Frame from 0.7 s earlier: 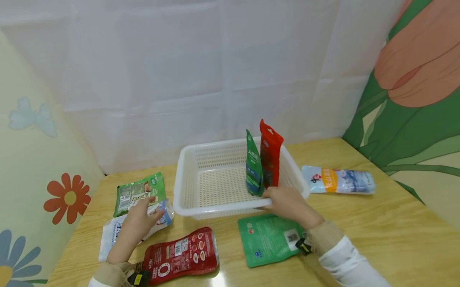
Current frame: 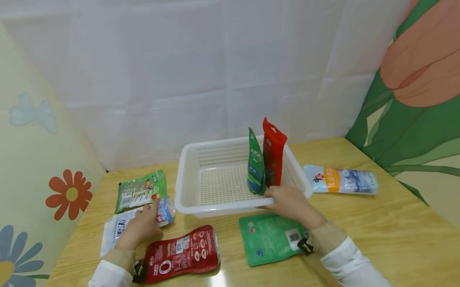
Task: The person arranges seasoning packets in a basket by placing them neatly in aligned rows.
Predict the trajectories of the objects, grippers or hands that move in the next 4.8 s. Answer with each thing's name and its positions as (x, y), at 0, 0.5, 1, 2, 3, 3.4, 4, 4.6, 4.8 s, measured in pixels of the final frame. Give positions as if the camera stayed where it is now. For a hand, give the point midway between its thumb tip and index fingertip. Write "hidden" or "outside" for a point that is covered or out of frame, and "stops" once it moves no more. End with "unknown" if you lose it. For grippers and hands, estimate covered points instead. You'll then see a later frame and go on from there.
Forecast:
white and blue salt pouch with people pictured: (137, 222) (137, 221) (136, 223) (124, 212) (182, 205) (195, 212) (213, 200) (223, 196) (220, 198)
left hand: (167, 217) (166, 213) (160, 214) (153, 204) (214, 212) (224, 226) (213, 212) (204, 199) (213, 194)
right hand: (272, 205) (273, 205) (273, 205) (274, 205) (255, 201) (235, 219) (251, 215) (259, 213) (259, 214)

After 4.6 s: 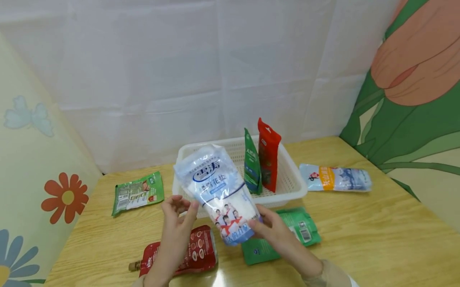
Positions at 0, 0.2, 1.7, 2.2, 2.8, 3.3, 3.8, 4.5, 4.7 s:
white and blue salt pouch with people pictured: (219, 195) (216, 197) (233, 223) (238, 216) (254, 153) (236, 156) (235, 165) (235, 168) (235, 169)
left hand: (200, 198) (210, 194) (226, 204) (219, 194) (214, 208) stops
right hand: (255, 212) (255, 213) (246, 219) (251, 217) (260, 163) (250, 169) (251, 174) stops

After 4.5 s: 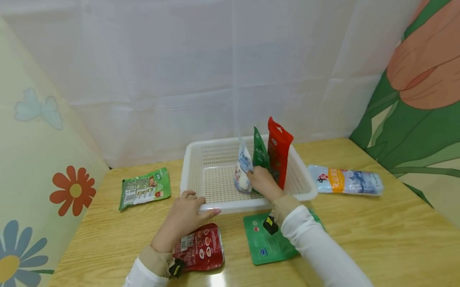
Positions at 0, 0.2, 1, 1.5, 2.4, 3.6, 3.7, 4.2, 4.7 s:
right hand: (259, 176) (258, 176) (259, 177) (258, 175) (258, 176) (349, 169) (362, 174) (374, 183) (369, 184)

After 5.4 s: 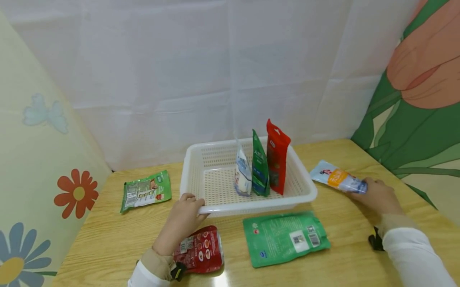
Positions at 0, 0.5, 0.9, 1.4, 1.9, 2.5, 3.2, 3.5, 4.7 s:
light blue salt pouch with orange band: (344, 181) (346, 180) (351, 179) (368, 178) (355, 185) (322, 203) (269, 223) (261, 224) (229, 222)
left hand: (216, 212) (215, 212) (215, 212) (218, 212) (215, 213) (252, 221) (259, 226) (253, 224) (221, 196)
right hand: (368, 188) (369, 187) (379, 190) (402, 192) (388, 195) (349, 207) (296, 229) (288, 231) (275, 229)

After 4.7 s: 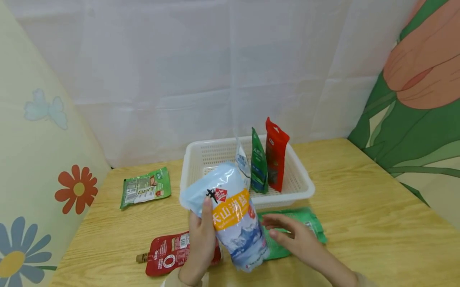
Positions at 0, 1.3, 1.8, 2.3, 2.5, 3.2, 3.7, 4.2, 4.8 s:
light blue salt pouch with orange band: (230, 217) (241, 238) (258, 190) (237, 158) (226, 155) (226, 162) (225, 163) stops
left hand: (221, 192) (239, 200) (215, 193) (220, 203) (220, 203) (220, 202) (220, 203) (219, 206) (217, 207)
right hand: (274, 224) (249, 244) (263, 196) (248, 168) (239, 167) (239, 170) (238, 171) (238, 173) (238, 176)

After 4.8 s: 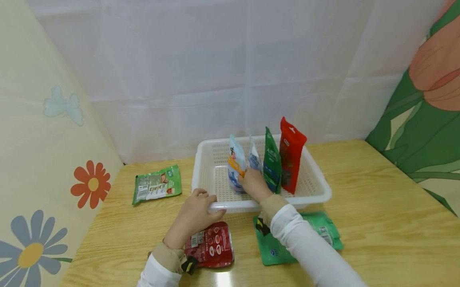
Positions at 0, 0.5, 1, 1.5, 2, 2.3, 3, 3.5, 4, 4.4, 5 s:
large green pouch with white label: (291, 240) (291, 240) (291, 240) (291, 240) (291, 240) (291, 240) (296, 237) (295, 237) (297, 238) (301, 238) (308, 252)
right hand: (251, 176) (249, 177) (251, 183) (269, 187) (307, 202) (330, 210) (329, 220) (328, 220) (327, 221) (333, 221) (343, 227)

